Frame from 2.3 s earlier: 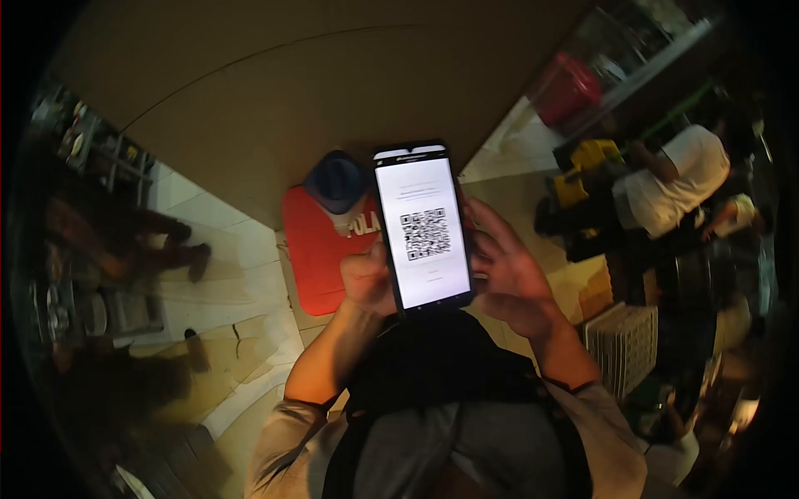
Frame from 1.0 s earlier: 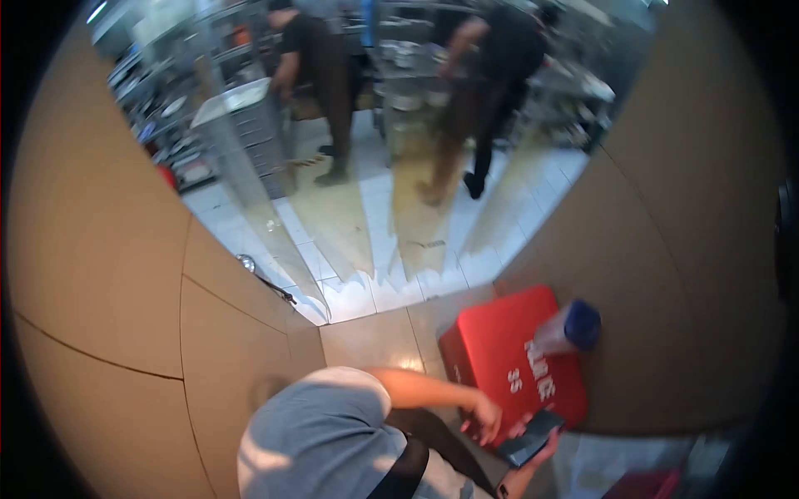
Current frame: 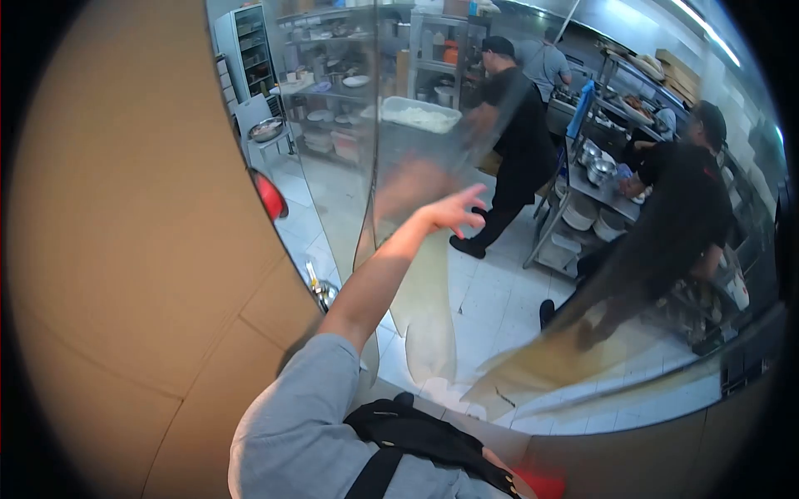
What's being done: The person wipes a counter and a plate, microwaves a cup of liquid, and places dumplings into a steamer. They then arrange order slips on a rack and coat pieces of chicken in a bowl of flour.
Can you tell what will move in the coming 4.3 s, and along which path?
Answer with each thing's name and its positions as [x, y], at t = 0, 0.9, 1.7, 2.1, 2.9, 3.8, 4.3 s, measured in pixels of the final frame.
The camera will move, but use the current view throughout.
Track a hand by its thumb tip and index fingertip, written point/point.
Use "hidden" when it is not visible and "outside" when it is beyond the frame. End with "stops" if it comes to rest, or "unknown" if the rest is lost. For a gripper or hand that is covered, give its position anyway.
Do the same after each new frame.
clear plastic strip curtain: [418, 237] [246, 197] hidden hidden hidden hidden hidden
left hand: [481, 221]/[485, 190] [352, 78]/[350, 66] [297, 100]/[297, 97] [276, 115]/[273, 119] [241, 107]/[242, 106] [267, 91]/[268, 90] [265, 96]/[265, 96]
right hand: [474, 421]/[469, 418] [460, 218]/[458, 223] [358, 144]/[355, 145] [316, 110]/[314, 111] [271, 129]/[271, 132] [297, 97]/[297, 98] [293, 80]/[294, 80]

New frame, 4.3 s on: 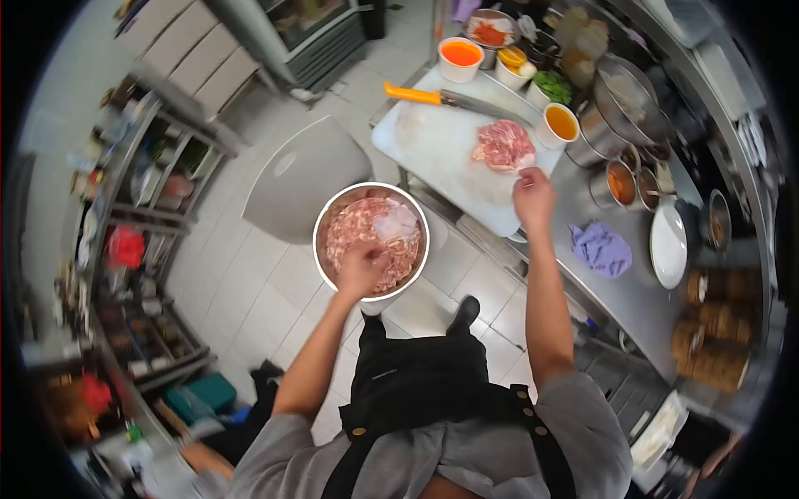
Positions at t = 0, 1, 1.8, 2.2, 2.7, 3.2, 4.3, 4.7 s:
knife with orange handle: [449, 99] [449, 99] [444, 116] [473, 144] [506, 181] [536, 207] [357, 264] [370, 267]
left hand: [385, 251]/[383, 244] [382, 202]/[380, 193] [405, 119]/[408, 108] unknown
right hand: [517, 182]/[516, 179] [541, 167]/[544, 164] [474, 271]/[480, 256] unknown

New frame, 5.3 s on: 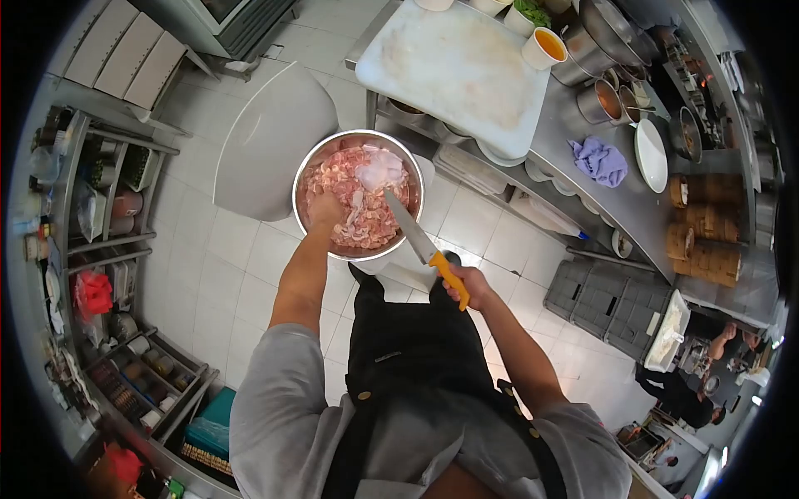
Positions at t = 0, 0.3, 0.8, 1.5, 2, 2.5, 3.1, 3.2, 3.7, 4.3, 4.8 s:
knife with orange handle: [424, 247] [444, 250] [503, 271] [493, 275] [506, 268] [307, 285] [546, 185] [601, 194] [630, 173] [493, 46] [467, 45]
purple wiping cloth: [599, 161] [599, 161] [596, 148] [426, 34] [368, 163] [313, 258] [240, 88] [316, 27] [397, 44] [372, 64] [502, 113]
left hand: [335, 197]/[328, 191] [416, 177]/[413, 157] [592, 141]/[597, 125] [427, 26]/[436, 14] [356, 173]/[346, 150] [307, 266]/[286, 257] [238, 73]/[237, 72] [319, 19]/[309, 19] [445, 23]/[428, 16] [396, 56]/[382, 57] [544, 122]/[535, 101]
right hand: [451, 262]/[440, 270] [460, 264]/[458, 277] [512, 281]/[512, 294] [506, 294]/[500, 304] [503, 283]/[502, 271] [383, 304]/[368, 286] [556, 248]/[562, 229] [595, 254]/[606, 237] [622, 221]/[630, 206] [524, 80]/[522, 67] [578, 142]/[579, 131]

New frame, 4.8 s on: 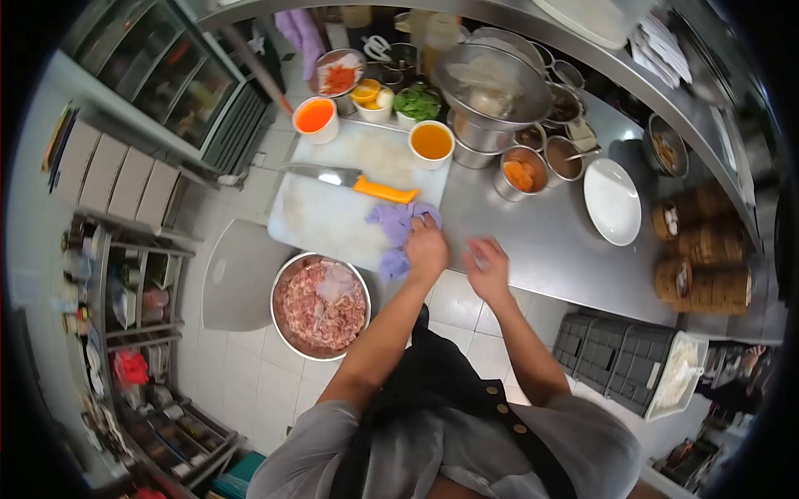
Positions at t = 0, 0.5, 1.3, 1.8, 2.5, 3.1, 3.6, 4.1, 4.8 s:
purple wiping cloth: [399, 232] [529, 253] [469, 217] [603, 286] [673, 220] [657, 246] [640, 269] [625, 156] [618, 221]
large white plate: [612, 201] [612, 201] [612, 201] [612, 201] [614, 203] [580, 272] [536, 306] [509, 333] [567, 298]
left hand: [438, 233]/[427, 213] [531, 280]/[538, 267] [380, 383]/[379, 367] [368, 380]/[370, 364] [599, 214]/[591, 203] [557, 299]/[548, 288] [502, 333]/[495, 313] [481, 368]/[472, 352] [533, 327]/[523, 300]
right hand: [462, 254]/[464, 241] [542, 333]/[542, 323] [446, 241]/[444, 219] [585, 289]/[596, 282] [676, 215]/[678, 209] [587, 126]/[586, 110] [643, 262]/[643, 246] [627, 150]/[626, 141] [616, 249]/[618, 245]

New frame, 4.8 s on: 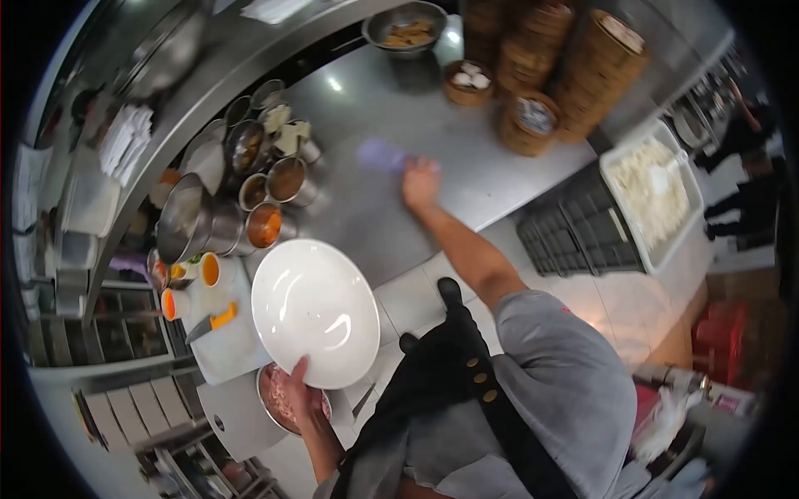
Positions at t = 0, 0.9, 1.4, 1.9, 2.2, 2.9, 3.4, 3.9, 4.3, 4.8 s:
purple wiping cloth: [386, 157] [630, 350] [395, 233] [453, 169] [448, 209] [410, 192] [412, 248] [396, 215] [453, 155] [494, 205]
large white plate: [315, 313] [405, 187] [406, 192] [401, 196] [365, 216] [364, 193] [369, 138] [377, 141] [374, 133] [368, 120]
left hand: [306, 357]/[295, 338] [369, 207]/[366, 197] [369, 206]/[357, 193] [364, 216]/[348, 204] [330, 240]/[316, 228] [327, 208]/[315, 189] [343, 166]/[325, 160] [336, 148]/[323, 134] [342, 152]/[326, 143] [352, 141]/[335, 141]
right hand: [411, 179]/[413, 172] [636, 304]/[624, 291] [400, 212]/[391, 202] [450, 136]/[451, 129] [444, 190]/[433, 173] [427, 204]/[414, 198] [420, 226]/[405, 213] [397, 202]/[383, 196] [436, 145]/[429, 134] [487, 191]/[487, 171]

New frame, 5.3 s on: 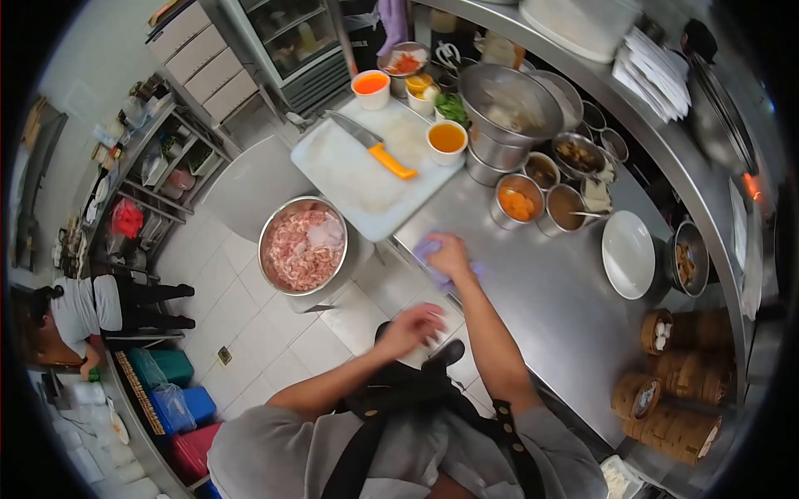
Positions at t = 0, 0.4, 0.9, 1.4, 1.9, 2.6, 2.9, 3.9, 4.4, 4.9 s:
knife with orange handle: [368, 141] [365, 142] [302, 212] [285, 286] [288, 324] [397, 162] [388, 164] stops
purple wiping cloth: [438, 259] [339, 241] [279, 244] [301, 303] [308, 338] [259, 186] [321, 144] [304, 129] [224, 169] [223, 189]
left hand: [434, 323]/[441, 309] [330, 226]/[351, 220] [281, 236]/[290, 222] [295, 284]/[288, 276] [299, 319]/[295, 310] [262, 161]/[260, 161] [355, 134]/[351, 129] [311, 144]/[317, 138] [240, 173]/[240, 161] [234, 194]/[237, 187]
right hand: [445, 248]/[454, 228] [371, 175]/[379, 164] [322, 250]/[327, 232] [324, 332]/[322, 313] [328, 357]/[324, 339] [405, 201]/[418, 189] [408, 210]/[427, 188] [346, 310]/[356, 301] [335, 288]/[344, 296] [340, 290]/[350, 292]

